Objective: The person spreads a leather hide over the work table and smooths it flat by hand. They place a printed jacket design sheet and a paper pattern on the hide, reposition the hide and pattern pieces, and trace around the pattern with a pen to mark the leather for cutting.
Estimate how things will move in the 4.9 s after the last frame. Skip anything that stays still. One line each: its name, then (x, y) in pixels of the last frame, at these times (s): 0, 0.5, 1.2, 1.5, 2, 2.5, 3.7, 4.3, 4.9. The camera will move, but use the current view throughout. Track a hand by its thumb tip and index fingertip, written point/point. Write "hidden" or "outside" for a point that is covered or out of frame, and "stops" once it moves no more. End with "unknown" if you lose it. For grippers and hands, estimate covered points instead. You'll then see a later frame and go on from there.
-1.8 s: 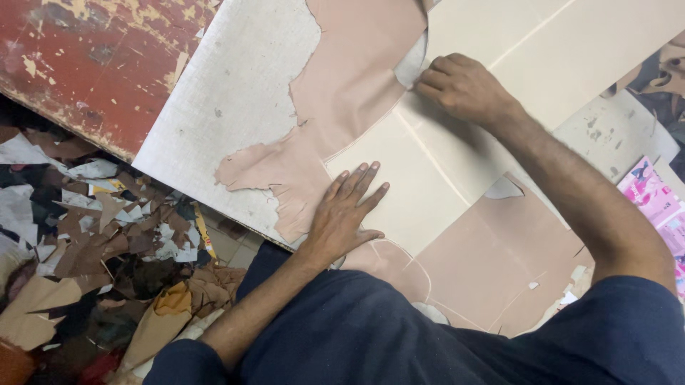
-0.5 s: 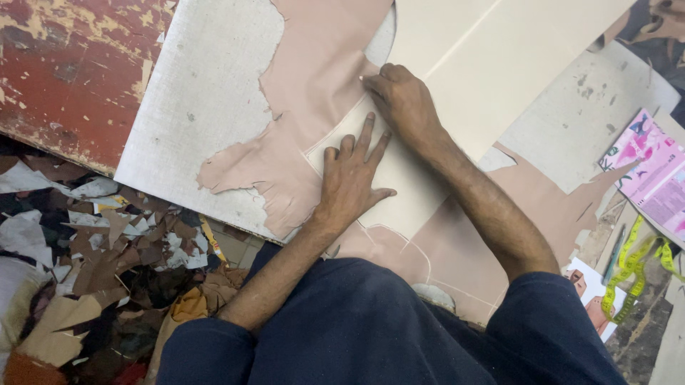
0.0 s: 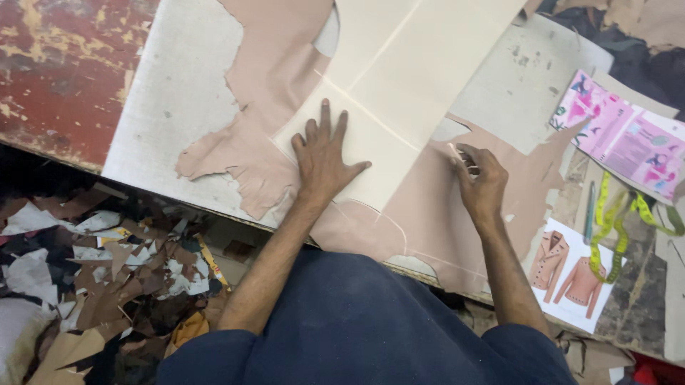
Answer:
cream paper pattern: (401, 59) (401, 59) (401, 59) (401, 59) (411, 59) (311, 147) (419, 231) (409, 226) (401, 224)
pale marking chalk stick: (456, 153) (420, 148) (413, 144) (420, 149) (479, 226) (427, 259) (548, 290) (534, 280) (524, 287)
left hand: (367, 168)/(341, 112) (390, 147)/(331, 101) (388, 141)/(325, 96) (380, 141)/(321, 94) (329, 116)/(292, 96) (293, 269)/(291, 270) (355, 156)/(328, 109) (368, 149)/(316, 87) (364, 152)/(315, 87)
right hand: (450, 160)/(455, 144) (427, 156)/(427, 147) (421, 152)/(419, 149) (426, 152)/(425, 147) (479, 230)/(479, 220) (424, 261)/(419, 254) (547, 293)/(547, 288) (536, 284)/(536, 280) (525, 290)/(526, 286)

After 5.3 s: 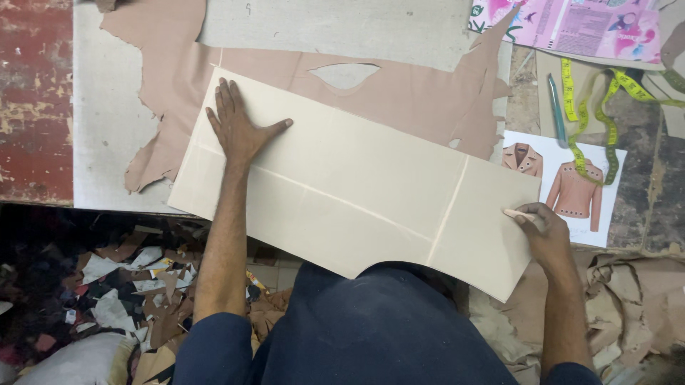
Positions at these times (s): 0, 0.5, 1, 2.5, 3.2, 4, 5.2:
cream paper pattern: (353, 176) (351, 173) (355, 173) (351, 169) (343, 169) (343, 169) (321, 234)
pale marking chalk stick: (517, 214) (519, 212) (524, 203) (533, 187) (417, 124) (231, 66) (466, 270)
left hand: (294, 124)/(229, 80) (294, 124)/(228, 81) (295, 123)/(228, 82) (298, 118)/(227, 76) (301, 115)/(228, 76) (301, 111)/(230, 77) (206, 254)/(202, 241)
right hand: (516, 217)/(518, 214) (519, 214)/(521, 211) (523, 206)/(525, 202) (527, 189)/(530, 183) (422, 129)/(423, 124) (237, 65)/(236, 63) (464, 264)/(464, 264)

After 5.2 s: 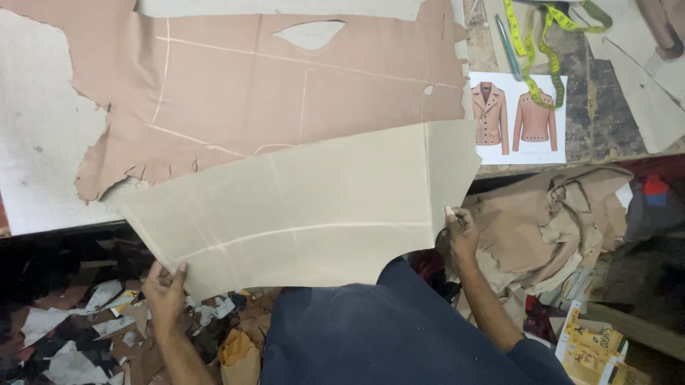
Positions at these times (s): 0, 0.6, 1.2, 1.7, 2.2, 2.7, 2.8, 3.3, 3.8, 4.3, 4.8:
cream paper pattern: (310, 209) (349, 256) (437, 299) (477, 338) (488, 306) (488, 258) (503, 245) (633, 42) outside stops
pale marking chalk stick: (451, 214) (430, 294) (478, 375) outside outside (540, 367) (564, 369) (533, 303) (505, 248) (511, 114) (510, 121)
teal cutting knife: (507, 47) (507, 47) (507, 47) (507, 47) (507, 47) (507, 47) (507, 47) (507, 47) (507, 47) (507, 47) (487, 25)
left hand: (186, 260)/(177, 248) (250, 287)/(245, 277) (353, 266)/(348, 256) (429, 265)/(427, 258) (415, 233)/(417, 232) (381, 212)/(384, 210) (389, 201)/(391, 200) (586, 59)/(581, 48) (624, 237)/(647, 238) (422, 174)/(423, 168) (428, 214)/(430, 203)
right hand: (448, 210)/(448, 209) (427, 289)/(430, 284) (476, 369)/(478, 370) outside outside (545, 355)/(546, 356) (562, 361)/(565, 362) (528, 300)/(530, 298) (493, 236)/(494, 232) (500, 116)/(502, 106) (481, 31)/(489, 26)

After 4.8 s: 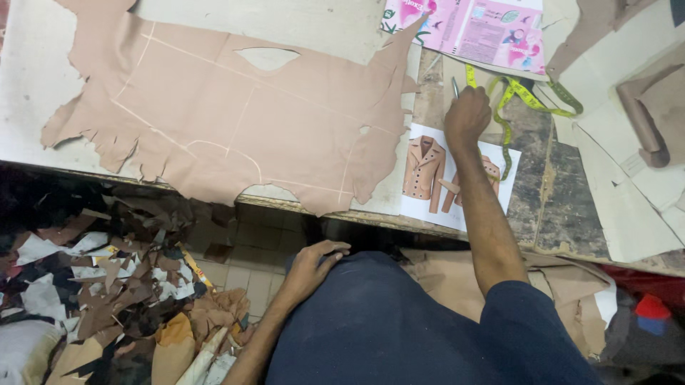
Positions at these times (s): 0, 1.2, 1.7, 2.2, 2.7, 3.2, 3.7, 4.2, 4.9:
teal cutting knife: (456, 92) (377, 206) (368, 140) (372, 141) (372, 144) (365, 155) (350, 212) (352, 237) (369, 168)
left hand: (341, 255)/(348, 246) (307, 199)/(321, 187) (387, 116)/(400, 115) (400, 131)/(410, 116) (404, 135)/(411, 123) (411, 129)/(409, 120) (410, 124)/(405, 116) (413, 118)/(414, 110) (291, 166)/(258, 146)
right hand: (455, 96)/(463, 94) (379, 214)/(389, 208) (369, 144)/(379, 131) (371, 147)/(381, 135) (370, 151)/(380, 139) (363, 163)/(372, 150) (349, 215)/(357, 202) (352, 243)/(356, 227) (373, 178)/(361, 163)

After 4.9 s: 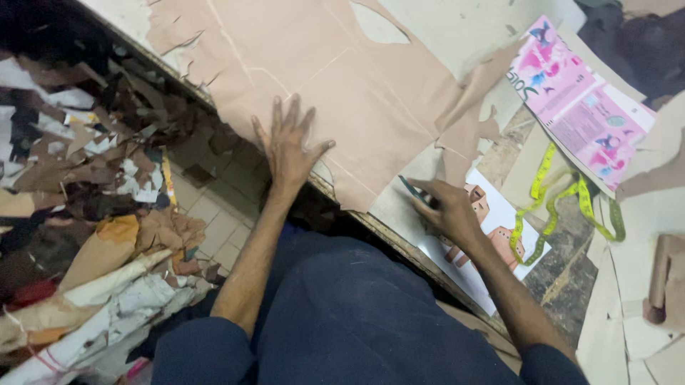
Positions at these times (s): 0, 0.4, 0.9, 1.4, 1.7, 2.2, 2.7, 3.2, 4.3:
teal cutting knife: (415, 191) (325, 144) (322, 143) (405, 208) (383, 190) (297, 70) (272, 61) (297, 78) (317, 161)
left hand: (337, 145)/(316, 108) (327, 164)/(293, 104) (331, 163)/(295, 100) (329, 162)/(296, 102) (325, 159)/(288, 99) (266, 85)/(238, 61) (261, 87)/(243, 57) (265, 85)/(247, 58) (329, 108)/(314, 68)
right hand: (410, 201)/(407, 181) (325, 153)/(315, 136) (326, 156)/(316, 139) (407, 210)/(391, 198) (391, 201)/(379, 189) (303, 79)/(286, 64) (279, 67)/(267, 62) (306, 87)/(290, 76) (312, 163)/(316, 148)

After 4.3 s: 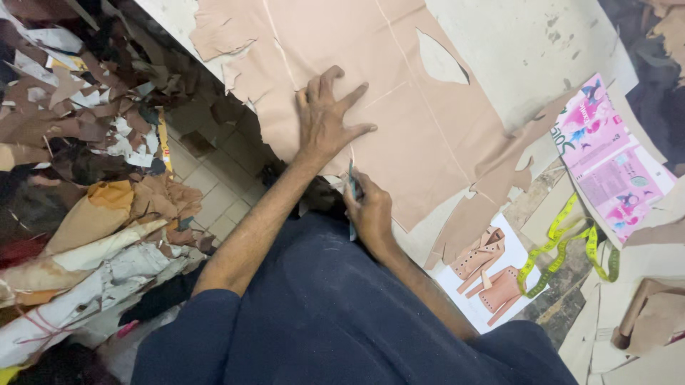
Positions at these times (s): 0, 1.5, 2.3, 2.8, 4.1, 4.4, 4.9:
teal cutting knife: (353, 184) (280, 5) (293, 38) (337, 127) outside outside outside
pinkish-tan leather hide: (369, 96) (369, 96) (369, 96) (369, 96) (357, 77) (357, 75) (362, 69)
left hand: (373, 131)/(365, 89) outside outside outside outside outside outside
right hand: (348, 186)/(353, 170) (279, 17)/outside (293, 47)/(293, 29) (350, 130)/(344, 112) outside outside (428, 10)/outside

